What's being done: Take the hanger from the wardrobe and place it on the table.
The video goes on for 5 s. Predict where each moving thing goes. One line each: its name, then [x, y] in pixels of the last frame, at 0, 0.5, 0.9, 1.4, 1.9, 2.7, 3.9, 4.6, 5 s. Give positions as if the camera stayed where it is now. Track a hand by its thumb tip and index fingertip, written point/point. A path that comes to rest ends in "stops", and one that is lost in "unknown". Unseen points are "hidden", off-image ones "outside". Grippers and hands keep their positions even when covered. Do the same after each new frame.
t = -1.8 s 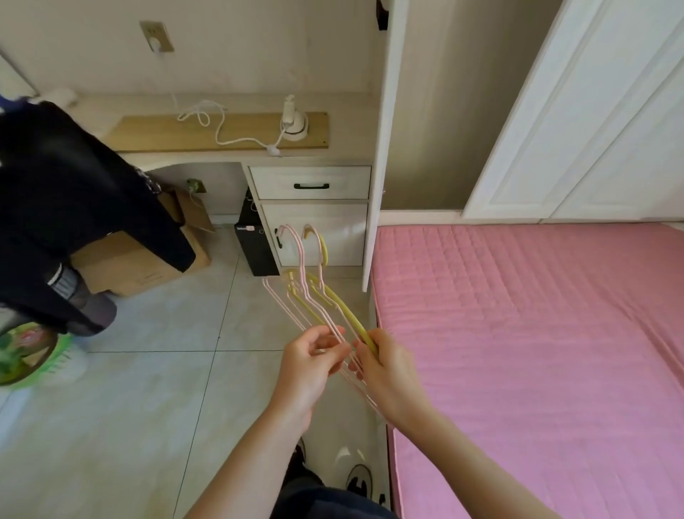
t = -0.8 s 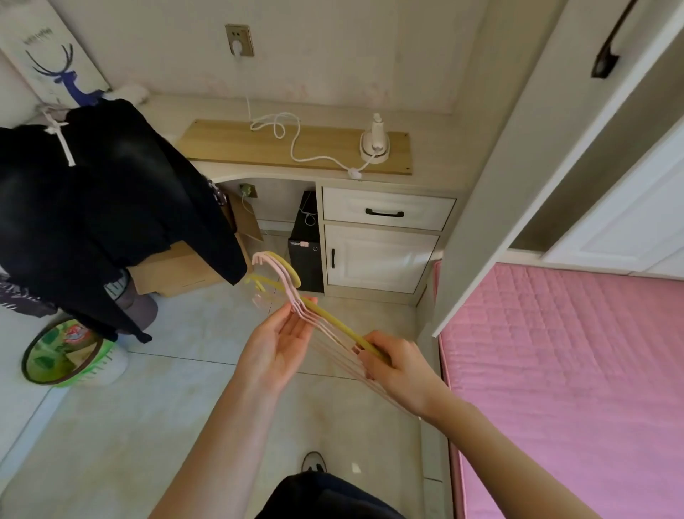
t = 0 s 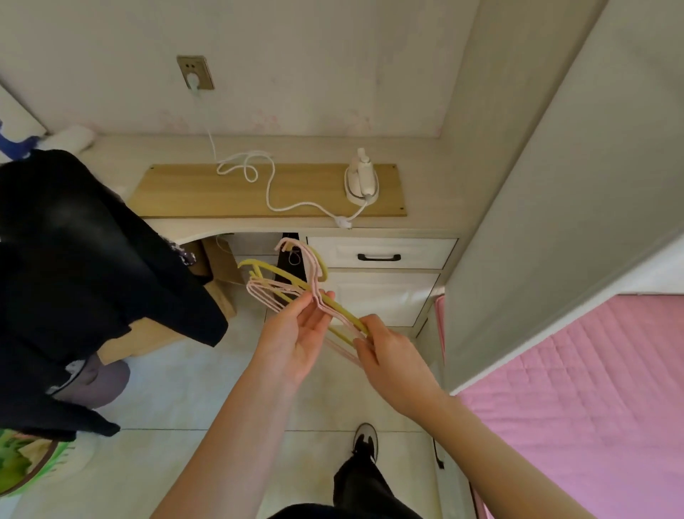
bunch of pink and yellow hangers: [312, 296] [361, 204] [390, 150] [394, 111] [422, 113] [428, 132] [433, 174] [433, 181] [433, 180]
left hand: [317, 293]/[323, 288] [365, 196]/[372, 193] [396, 137]/[403, 131] [377, 92]/[378, 74] [438, 60]/[436, 77] [417, 109]/[420, 111] [397, 167]/[399, 172] [388, 196]/[395, 190] [403, 192]/[410, 172]
right hand: [356, 336]/[355, 332] [394, 229]/[400, 239] [410, 174]/[411, 181] [405, 132]/[403, 137] [421, 133]/[423, 134] [432, 163]/[430, 170] [435, 197]/[435, 204] [433, 205]/[433, 206] [429, 220]/[437, 204]

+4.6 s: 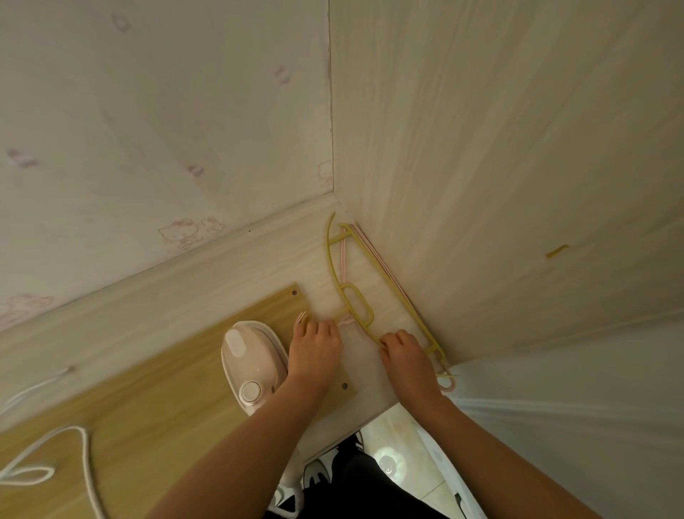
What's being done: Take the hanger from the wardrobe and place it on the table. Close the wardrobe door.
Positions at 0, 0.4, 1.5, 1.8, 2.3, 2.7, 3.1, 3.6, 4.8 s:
white wardrobe door with black handle: [604, 417] [604, 417] [604, 417] [604, 417] [604, 417] outside outside outside outside
left hand: [313, 365]/[318, 344] [335, 354]/[329, 310] outside outside unknown
right hand: [385, 348]/[383, 343] [392, 378]/[391, 343] outside outside unknown

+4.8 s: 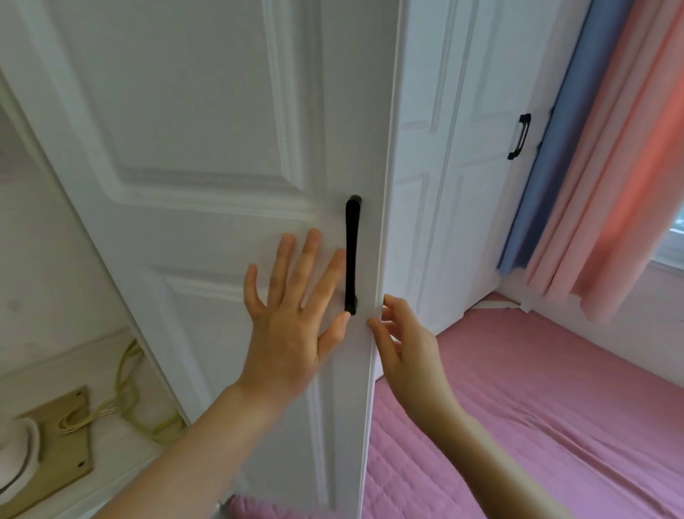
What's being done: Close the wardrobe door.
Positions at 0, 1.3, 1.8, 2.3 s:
white wardrobe door with black handle: [230, 225] [211, 187] [205, 186] [214, 192]
left hand: [343, 301]/[336, 248] [268, 230]/[265, 183] [266, 231]/[261, 180] [245, 234]/[255, 191]
right hand: [371, 319]/[368, 301] [290, 239]/[303, 184] [288, 238]/[300, 182] [296, 238]/[302, 181]

